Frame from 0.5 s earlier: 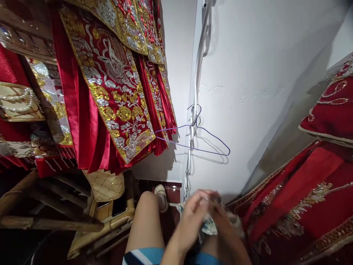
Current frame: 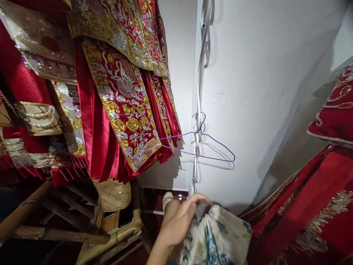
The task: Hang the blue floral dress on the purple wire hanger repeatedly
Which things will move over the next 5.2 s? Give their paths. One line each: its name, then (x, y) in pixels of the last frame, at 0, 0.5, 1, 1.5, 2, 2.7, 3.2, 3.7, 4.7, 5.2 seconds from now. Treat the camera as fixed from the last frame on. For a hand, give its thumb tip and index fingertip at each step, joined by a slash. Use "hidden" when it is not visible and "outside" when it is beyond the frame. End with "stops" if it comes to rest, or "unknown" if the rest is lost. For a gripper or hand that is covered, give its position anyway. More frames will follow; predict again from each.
blue floral dress: (216, 239) (218, 239) (198, 200) (192, 195) (206, 188) (206, 197) (212, 186) (205, 180) (195, 213) (188, 196)
purple wire hanger: (197, 142) (197, 142) (197, 142) (197, 142) (214, 143) (210, 141) (205, 135) (199, 136) hidden hidden
left hand: (197, 201)/(210, 205) (182, 229)/(173, 229) (160, 190)/(161, 189) (163, 184)/(163, 185) (175, 156)/(176, 159) (179, 149)/(186, 141) (169, 147)/(172, 141) (166, 152)/(167, 145) unknown

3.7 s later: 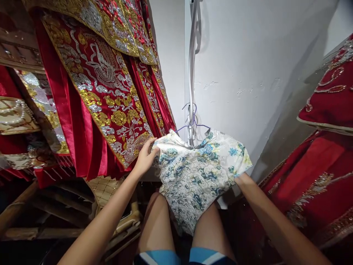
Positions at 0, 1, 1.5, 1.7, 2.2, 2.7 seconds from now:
blue floral dress: (199, 173) (185, 208) (180, 191) (179, 186) (177, 175) (188, 173)
right hand: (232, 149)/(222, 147) outside/(203, 205) outside/(202, 223) (213, 225)/(198, 217) (192, 198)/(192, 210) (189, 201)/(192, 215)

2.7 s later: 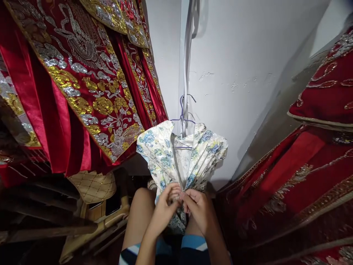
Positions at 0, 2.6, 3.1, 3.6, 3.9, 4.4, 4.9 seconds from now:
blue floral dress: (179, 166) (198, 200) (191, 218) (203, 208) (184, 200) (193, 197) (173, 177)
left hand: (180, 197)/(178, 187) (212, 197)/(218, 202) (178, 185)/(191, 182) (181, 228)/(176, 227) (163, 176)/(169, 194) (150, 187)/(158, 186) (136, 167)/(143, 167)

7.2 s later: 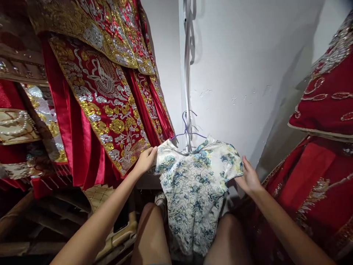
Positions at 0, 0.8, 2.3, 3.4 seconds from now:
blue floral dress: (194, 188) (177, 221) (180, 181) (185, 172)
purple wire hanger: (189, 138) (151, 171) (189, 140) (189, 140)
left hand: (159, 146)/(155, 155) (159, 165)/(155, 171) (187, 224)/(189, 221) (194, 203)/(193, 199)

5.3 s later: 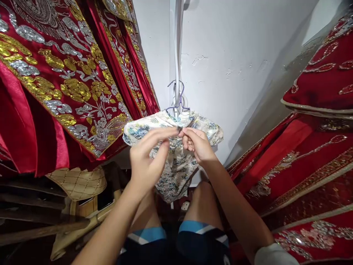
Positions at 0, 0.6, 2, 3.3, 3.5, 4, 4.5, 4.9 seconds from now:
blue floral dress: (175, 158) (171, 156) (189, 211) (175, 183) (163, 186) (168, 170) (174, 166) (168, 171)
purple wire hanger: (178, 109) (178, 109) (178, 109) (178, 109) (178, 109) (188, 118) (188, 120) (183, 124)
left hand: (171, 145)/(182, 138) (150, 112)/(153, 118) (186, 176)/(194, 162) (153, 179)/(145, 182) (145, 177)/(142, 179) (131, 143)/(136, 144) (138, 133)/(140, 138) (147, 118)/(144, 117)
right hand: (182, 129)/(180, 138) (174, 144)/(178, 152) (186, 173)/(183, 180) (198, 143)/(191, 131) (187, 141)/(182, 131) (203, 142)/(205, 144) (201, 147)/(204, 148) (194, 151)/(196, 153)

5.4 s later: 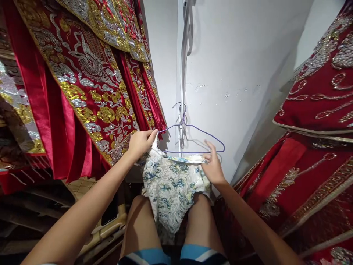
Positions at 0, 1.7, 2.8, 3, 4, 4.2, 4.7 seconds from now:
blue floral dress: (174, 188) (189, 167) (158, 198) (160, 191) (165, 172) (164, 175) (180, 166)
purple wire hanger: (186, 136) (191, 122) hidden hidden (178, 132) stops
left hand: (158, 131)/(151, 143) (146, 132)/(144, 129) unknown
right hand: (201, 162)/(204, 144) (232, 141)/(234, 142) (208, 206)/(195, 169) (209, 209)/(192, 194) (181, 187)/(183, 197) (183, 191)/(187, 204) (175, 176)/(179, 185)

